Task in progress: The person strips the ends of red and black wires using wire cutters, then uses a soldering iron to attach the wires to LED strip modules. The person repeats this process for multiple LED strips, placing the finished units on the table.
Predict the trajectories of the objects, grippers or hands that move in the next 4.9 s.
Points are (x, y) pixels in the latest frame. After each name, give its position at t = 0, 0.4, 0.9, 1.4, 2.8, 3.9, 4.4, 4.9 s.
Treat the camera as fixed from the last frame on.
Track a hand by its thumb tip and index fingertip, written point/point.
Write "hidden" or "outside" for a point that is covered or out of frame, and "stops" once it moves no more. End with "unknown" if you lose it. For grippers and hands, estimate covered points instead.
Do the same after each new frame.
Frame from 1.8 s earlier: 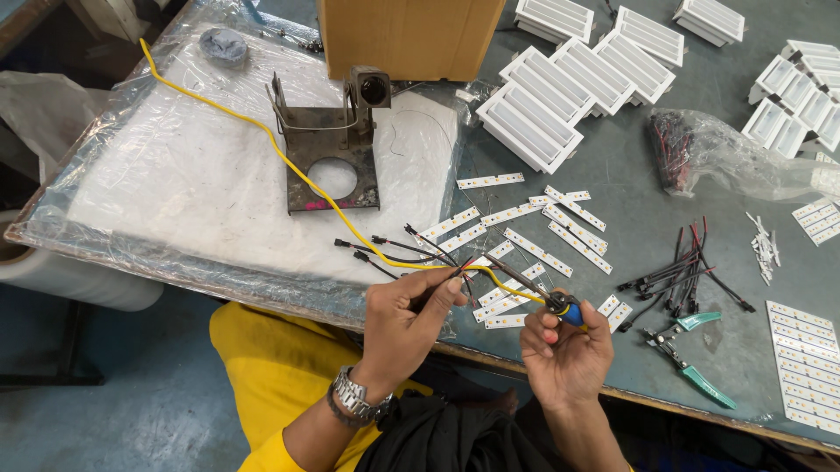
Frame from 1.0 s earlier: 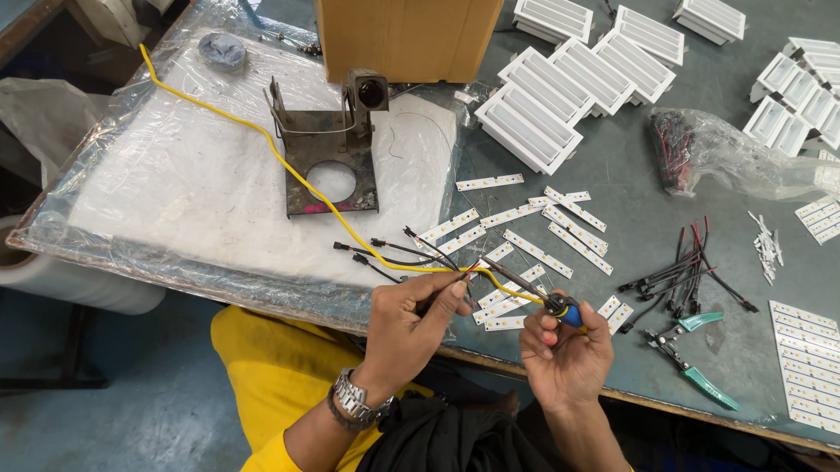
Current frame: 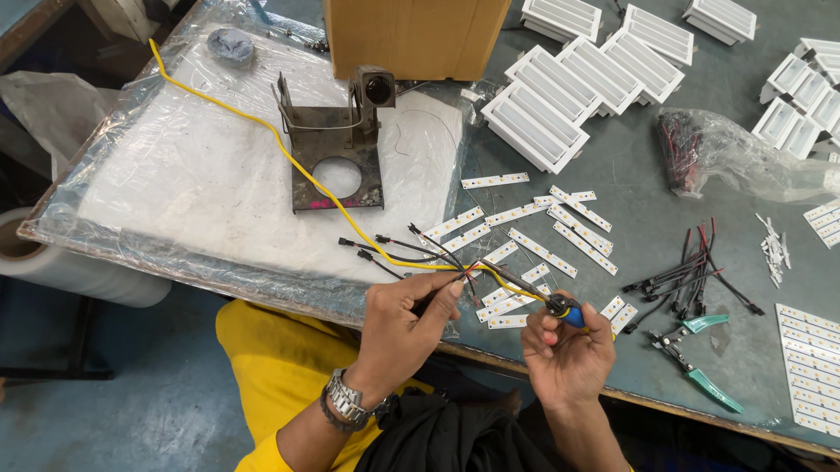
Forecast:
yellow and blue soldering iron: (563, 308) (563, 308) (561, 312) (564, 310) (636, 295) (583, 292) stops
red and black connector wire: (441, 286) (441, 286) (427, 299) (417, 301) (399, 336) stops
left hand: (458, 286)/(462, 274) (457, 286)/(462, 273) (444, 297)/(443, 286) (432, 298)/(431, 285) (411, 339)/(412, 330) (419, 331)/(417, 323) stops
right hand: (592, 307)/(559, 297) (591, 308)/(559, 297) (590, 313)/(558, 299) (593, 310)/(564, 297) (674, 283)/(652, 293) (577, 292)/(567, 281) (581, 300)/(571, 283) (576, 303)/(567, 285)

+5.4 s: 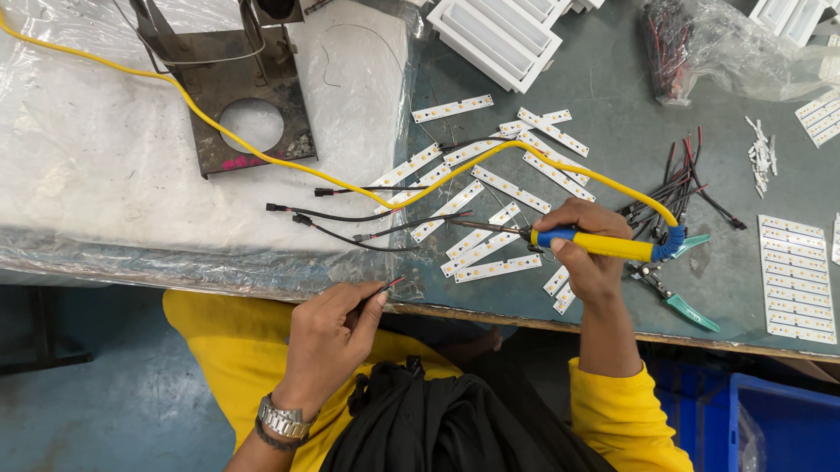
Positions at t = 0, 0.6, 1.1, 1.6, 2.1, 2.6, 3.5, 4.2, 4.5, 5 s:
yellow and blue soldering iron: (560, 239) (561, 246) (566, 244) (566, 243) (576, 247) (571, 231) (573, 236) (579, 234) (506, 217) (526, 178)
red and black connector wire: (364, 300) (363, 301) (365, 300) (365, 300) (367, 299) (414, 272) (423, 272) (424, 273) hidden hidden
left hand: (381, 297)/(379, 287) (379, 295)/(377, 287) (382, 295)/(381, 285) (383, 294)/(380, 286) (384, 293)/(383, 281) (432, 267)/(440, 257) (445, 268)/(450, 258) (442, 271)/(448, 262) (443, 230)/(446, 223) (488, 183)/(478, 207)
right hand: (557, 250)/(544, 226) (558, 259)/(543, 234) (564, 257)/(551, 233) (562, 252)/(549, 230) (593, 249)/(572, 232) (598, 222)/(569, 220) (600, 226)/(572, 224) (604, 223)/(576, 221) (536, 202)/(508, 200) (542, 165)/(509, 162)

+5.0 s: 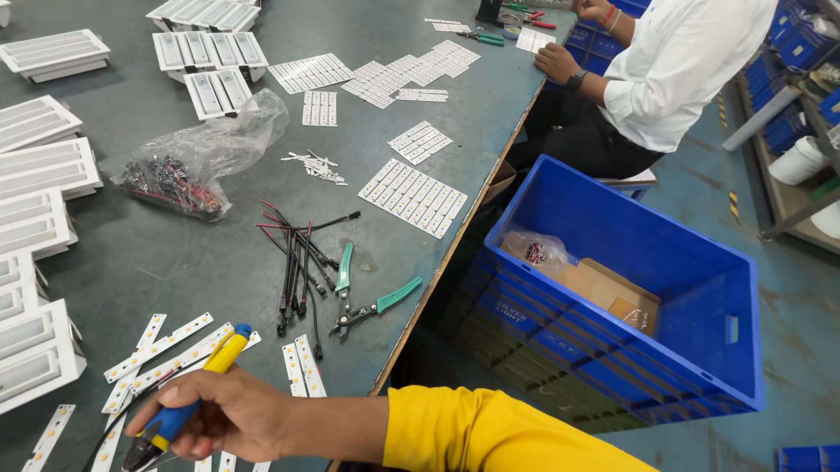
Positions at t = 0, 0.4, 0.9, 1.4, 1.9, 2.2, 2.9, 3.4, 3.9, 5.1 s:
yellow and blue soldering iron: (171, 420) (167, 408) (170, 434) outside (262, 416) (261, 334) (276, 321) (277, 293) (249, 280) (218, 265)
left hand: (175, 434)/(197, 457) (172, 426)/(196, 444) (171, 451)/(195, 471) outside outside outside outside outside outside outside
right hand: (164, 398)/(136, 435) (160, 385)/(134, 420) (152, 410)/(131, 450) outside (259, 381)/(231, 411) (265, 307)/(239, 333) (282, 291)/(262, 320) (287, 266)/(265, 293) (262, 253)/(240, 280) (229, 257)/(221, 264)

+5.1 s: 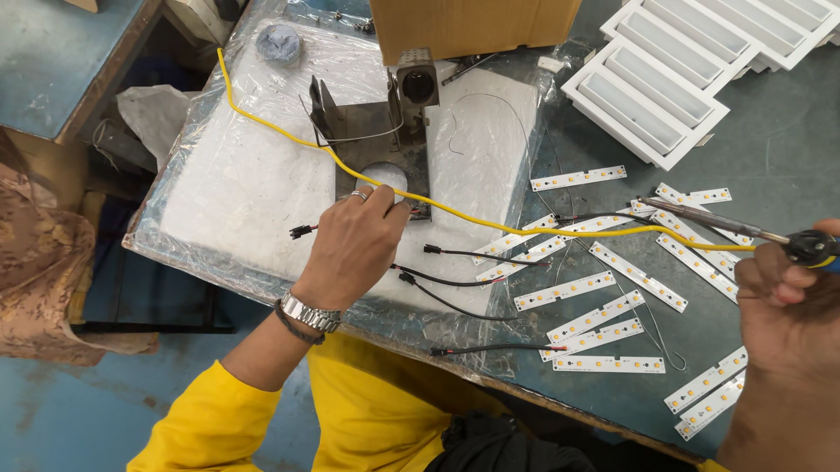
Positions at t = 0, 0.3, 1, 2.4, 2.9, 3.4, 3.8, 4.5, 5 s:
yellow and blue soldering iron: (814, 249) (810, 248) (805, 250) (796, 278) outside outside outside outside (767, 400)
red and black connector wire: (354, 220) (354, 222) (358, 223) (371, 290) (356, 254) (358, 244) (354, 248) (353, 254) (446, 396)
left hand: (388, 221)/(393, 218) (392, 216)/(395, 213) (403, 213)/(397, 209) (400, 277)/(401, 268) (391, 230)/(389, 226) (394, 220)/(391, 217) (388, 223)/(385, 221) (386, 246)/(382, 243) (479, 405)/(483, 380)
right hand: (836, 259)/(819, 253) (837, 257)/(815, 250) (838, 253)/(813, 249) outside/(808, 287) outside outside outside outside (828, 407)/(780, 377)

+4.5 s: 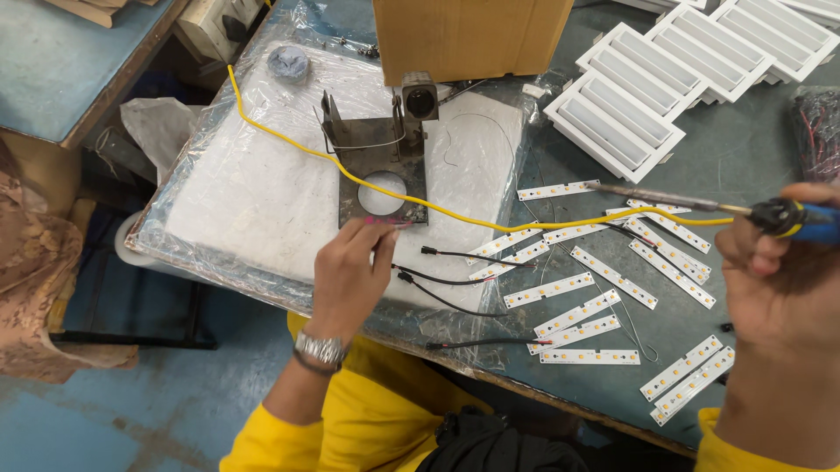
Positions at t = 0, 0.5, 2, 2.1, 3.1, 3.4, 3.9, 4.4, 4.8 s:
yellow and blue soldering iron: (787, 219) (719, 357) hidden (721, 400) (719, 398) (720, 397) (720, 398) (759, 374) (827, 327)
red and black connector wire: (364, 240) (453, 359) (546, 371) (546, 371) (548, 373) (548, 371) (513, 359) (482, 349) (466, 351)
left hand: (395, 233)/(391, 230) (483, 354)/(485, 336) (577, 372)/(574, 358) (579, 371)/(575, 357) (585, 377)/(585, 361) (580, 371)/(581, 357) unknown
right hand: (827, 223)/(796, 225) (766, 359)/(727, 335) unknown

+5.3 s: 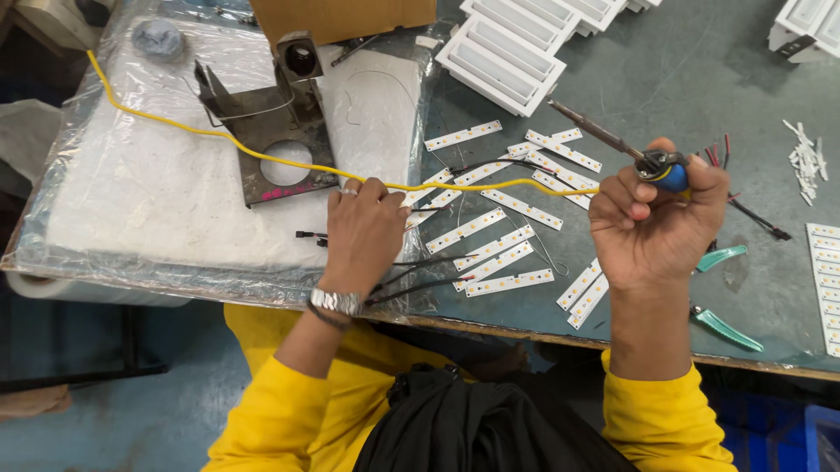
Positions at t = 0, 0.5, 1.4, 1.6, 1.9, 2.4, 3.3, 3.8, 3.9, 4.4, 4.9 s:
yellow and blue soldering iron: (661, 169) (687, 156) (677, 217) (674, 218) (670, 218) (661, 227) (601, 245) stops
red and black connector wire: (394, 211) (379, 231) (280, 132) (281, 133) (280, 133) (308, 140) (362, 223) (418, 231) (418, 231) (421, 234) (429, 241)
left hand: (411, 213)/(407, 208) (378, 230)/(380, 220) (291, 128)/(290, 136) (293, 127)/(293, 136) (293, 128)/(293, 137) (311, 151)/(309, 144) (379, 237)/(382, 226) (428, 239)/(436, 228) (429, 239)/(437, 228) (431, 241)/(439, 229) (438, 248)/(447, 233)
right hand: (698, 163)/(666, 165) (722, 150)/(688, 150) (703, 216)/(676, 211) (699, 217)/(672, 208) (696, 218)/(669, 215) (693, 227)/(658, 227) (636, 240)/(600, 229) (621, 239)/(586, 230) stops

